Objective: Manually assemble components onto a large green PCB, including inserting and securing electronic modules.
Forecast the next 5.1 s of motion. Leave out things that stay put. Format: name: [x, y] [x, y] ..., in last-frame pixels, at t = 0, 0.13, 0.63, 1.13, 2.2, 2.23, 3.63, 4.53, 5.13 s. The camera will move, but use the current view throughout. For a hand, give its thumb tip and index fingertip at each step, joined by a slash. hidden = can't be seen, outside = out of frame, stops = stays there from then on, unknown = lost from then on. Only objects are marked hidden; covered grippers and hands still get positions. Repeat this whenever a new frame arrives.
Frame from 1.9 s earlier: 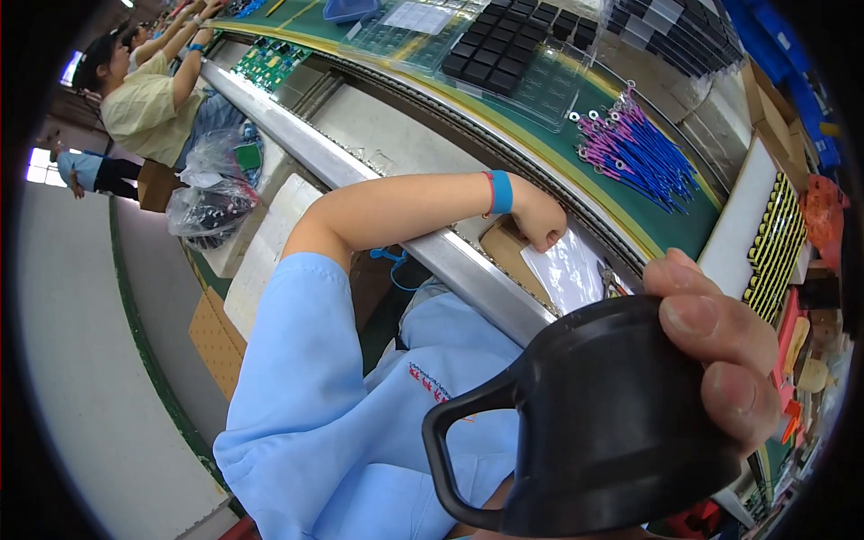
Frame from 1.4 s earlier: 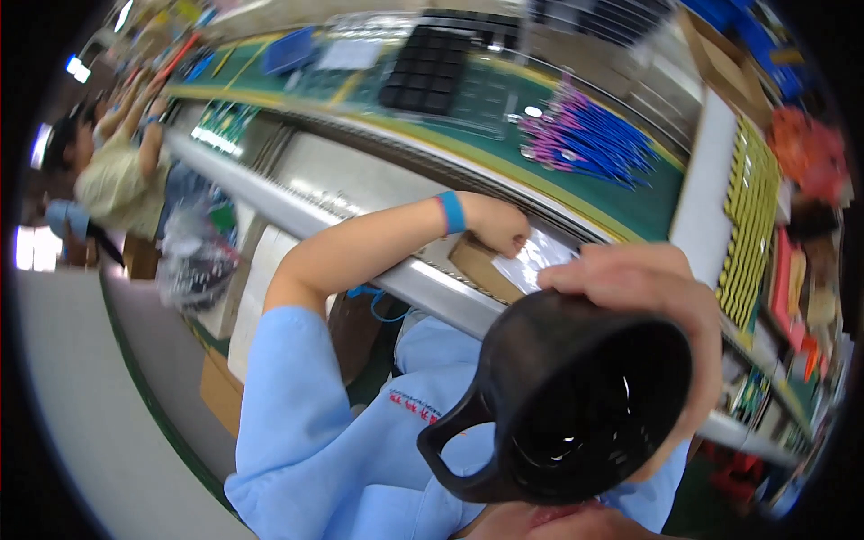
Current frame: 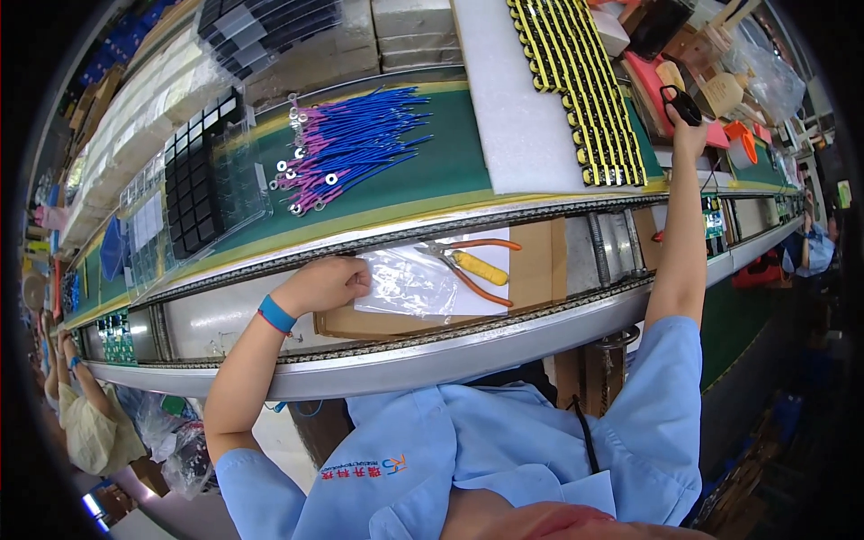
large green circuit board: [116, 337] [116, 337] [116, 337] [116, 337] [141, 315] [143, 318] [382, 297] stops
left hand: [364, 291]/[361, 286] [365, 290]/[363, 285] [366, 288]/[363, 283] [134, 316]/[127, 308] [136, 348]/[122, 349] [138, 350]/[123, 351] [341, 177]/[345, 164] [340, 126]/[345, 117] [363, 200]/[361, 199]
right hand: [667, 105]/[688, 112] [667, 108]/[691, 115] [590, 86]/[593, 60] [583, 79]/[587, 60] [580, 86]/[577, 61] [576, 83]/[573, 59] [556, 86]/[556, 65] [481, 261]/[472, 227] [481, 255]/[470, 226]

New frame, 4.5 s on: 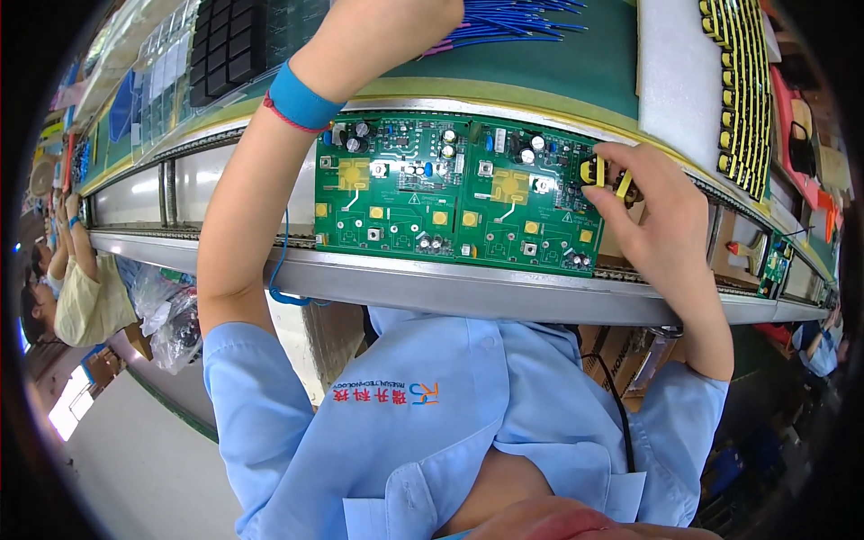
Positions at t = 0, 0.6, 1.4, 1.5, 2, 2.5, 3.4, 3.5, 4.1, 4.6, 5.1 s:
yellow and black transformer: [625, 185] [617, 180] [661, 163] [661, 161] [663, 145] [640, 172] [573, 170] [564, 175] [424, 150] [420, 140] [418, 143]
blue wire with ring terminal: hidden [507, 73] hidden hidden hidden [471, 93] stops
blue wire with ring terminal: hidden hidden hidden hidden hidden hidden [240, 82] [246, 81] [261, 80] hidden hidden
left hand: outside [494, 65]/[493, 63] [497, 100]/[482, 96] [495, 88]/[480, 83] [492, 128]/[485, 121] outside [322, 108]/[314, 104] [322, 106]/[315, 102] [332, 140]/[324, 127] [339, 124]/[325, 108] [297, 111]/[276, 72]
right hand: [595, 195]/[603, 153] [595, 187]/[598, 150] [634, 165]/[633, 149] [636, 163]/[632, 148] [647, 155]/[635, 129] [636, 194]/[628, 145] [577, 198]/[559, 149] [568, 205]/[547, 157] [464, 167]/[416, 145] [465, 161]/[414, 109] [461, 158]/[409, 108]

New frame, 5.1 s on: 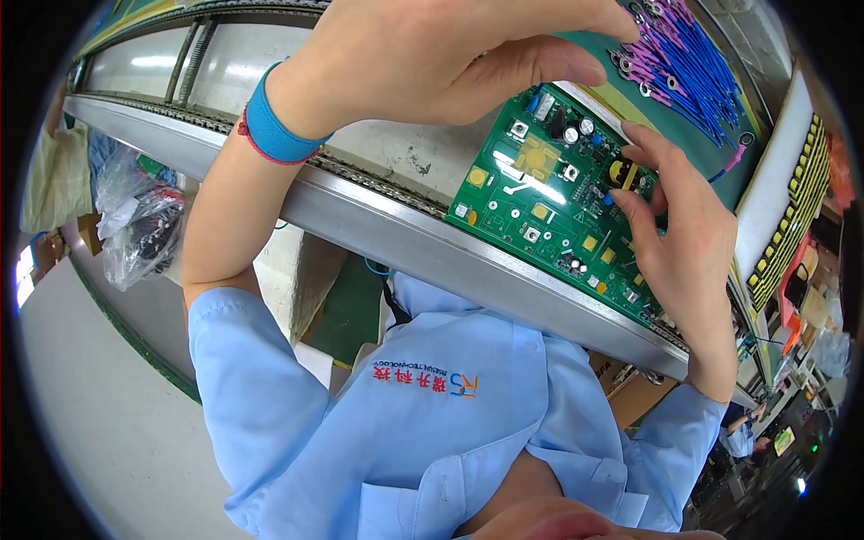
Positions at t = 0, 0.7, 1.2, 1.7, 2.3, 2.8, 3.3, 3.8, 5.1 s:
black cube relay: hidden hidden hidden [764, 112] [704, 303] [638, 280] [619, 275] stops
black cube relay: hidden hidden hidden hidden hidden [650, 311] [661, 311] [671, 310] [640, 290]
black cube relay: hidden hidden hidden hidden hidden [613, 93] [552, 235] [556, 240] [557, 243]
black cube relay: hidden hidden hidden hidden hidden hidden [523, 234] hidden [520, 195]
left hand: [606, 82]/[633, 31] outside outside unknown

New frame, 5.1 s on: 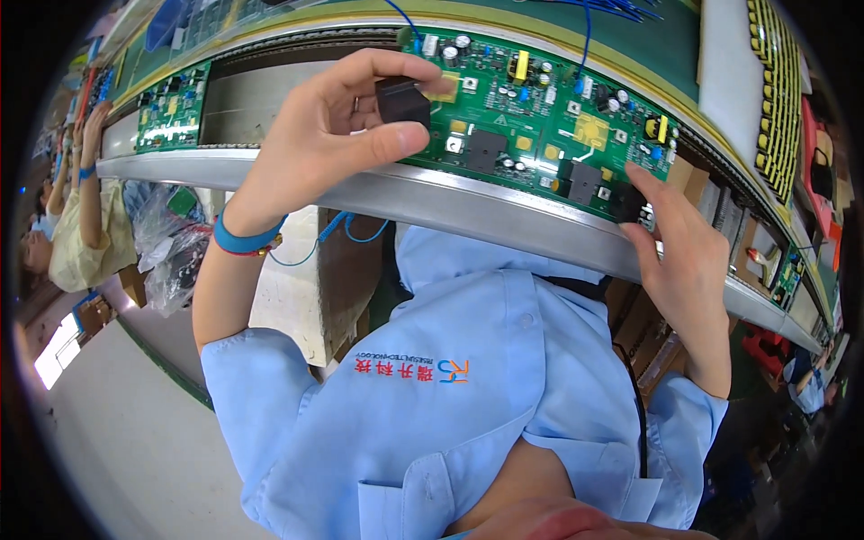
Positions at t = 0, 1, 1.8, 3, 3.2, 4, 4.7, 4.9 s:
large green circuit board: [544, 121] [544, 121] [646, 159] [793, 236] [794, 287] [784, 262] stops
large green circuit board: [171, 111] [171, 111] [171, 111] [183, 103] [194, 95] [392, 101] [506, 121] [506, 121]
black cube relay: [629, 202] [629, 205] [713, 236] hidden hidden hidden hidden hidden
black cube relay: [402, 104] [421, 139] hidden hidden hidden hidden hidden hidden
left hand: [426, 148]/[436, 67] [384, 132]/[407, 88] [499, 123]/[518, 116] [152, 150]/[139, 142] [157, 139]/[146, 131] [279, 132]/[279, 110] outside outside
right hand: [635, 228]/[633, 171] [644, 228]/[654, 173] [514, 181]/[509, 164] [753, 230]/[750, 226] [756, 239]/[755, 237] [736, 37]/[738, 14] [735, 39]/[739, 19] [740, 48]/[745, 30]

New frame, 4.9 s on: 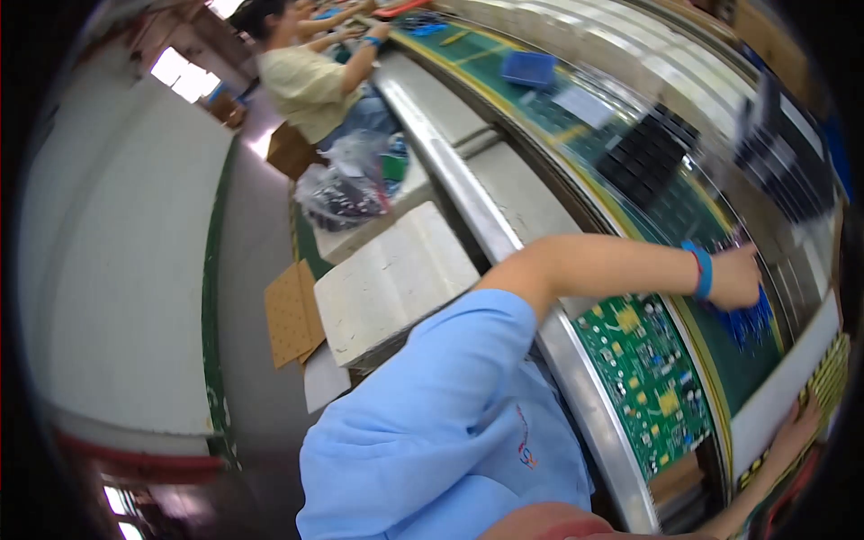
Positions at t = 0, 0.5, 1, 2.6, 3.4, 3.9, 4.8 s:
yellow and black transformer: hidden hidden [817, 399] [736, 425] [704, 420] stops
yellow and black transformer: hidden hidden hidden [743, 443] [713, 447] hidden hidden
blue wire with ring terminal: hidden hidden [778, 276] [681, 375] [682, 382] [730, 326] [730, 326]
left hand: [732, 297]/[732, 291] [746, 288]/[748, 276] [764, 279]/[772, 275] [682, 356]/[687, 352] [679, 355]/[698, 373] [729, 349]/[763, 319] [657, 262]/[661, 262]
right hand: [801, 403]/[814, 389] [802, 397]/[816, 379] [814, 401]/[824, 393] [739, 433]/[739, 414] [695, 434]/[714, 415] [690, 434]/[705, 417] [702, 438]/[715, 417]

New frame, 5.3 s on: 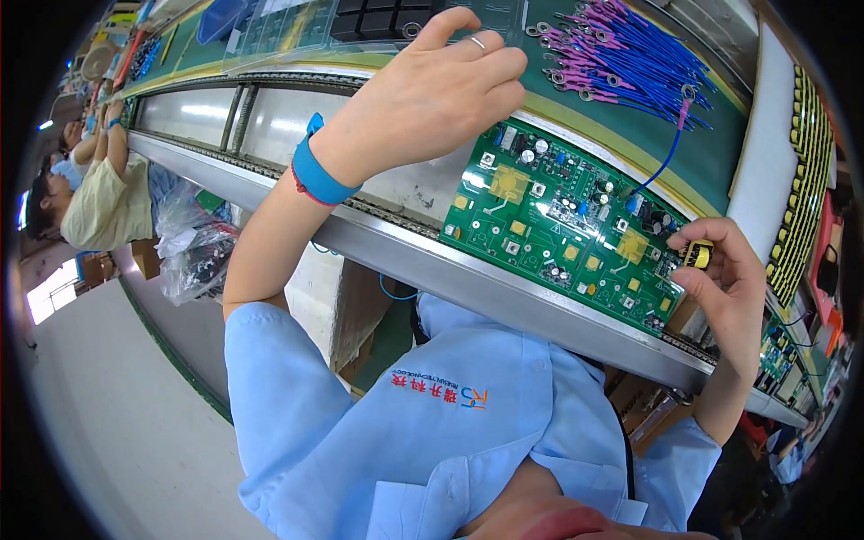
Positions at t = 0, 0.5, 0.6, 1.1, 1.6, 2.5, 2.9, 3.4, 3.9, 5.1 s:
yellow and black transformer: [698, 255] [617, 191] [606, 186] [600, 181] [600, 182] [598, 179] [595, 186] [589, 177] [602, 173] [602, 182]
blue wire with ring terminal: [416, 35] [491, 91] [488, 87] [485, 89] [492, 78] [492, 76] [483, 72] [481, 54] stops
left hand: [498, 110]/[511, 95] [546, 48]/outside [521, 36]/outside [493, 39]/[499, 12] [482, 32]/[487, 5] [488, 33]/[484, 8] [481, 37]/[468, 4] [396, 8]/outside [406, 33]/outside [393, 32]/outside
right hand: [676, 275]/[682, 237] [623, 222]/[615, 182] [607, 211]/[613, 177] [602, 202]/[624, 177] [603, 199]/[624, 175] [598, 199]/[623, 173] [591, 202]/[617, 175] [589, 200]/[614, 166] [602, 191]/[621, 157] [594, 201]/[617, 171]

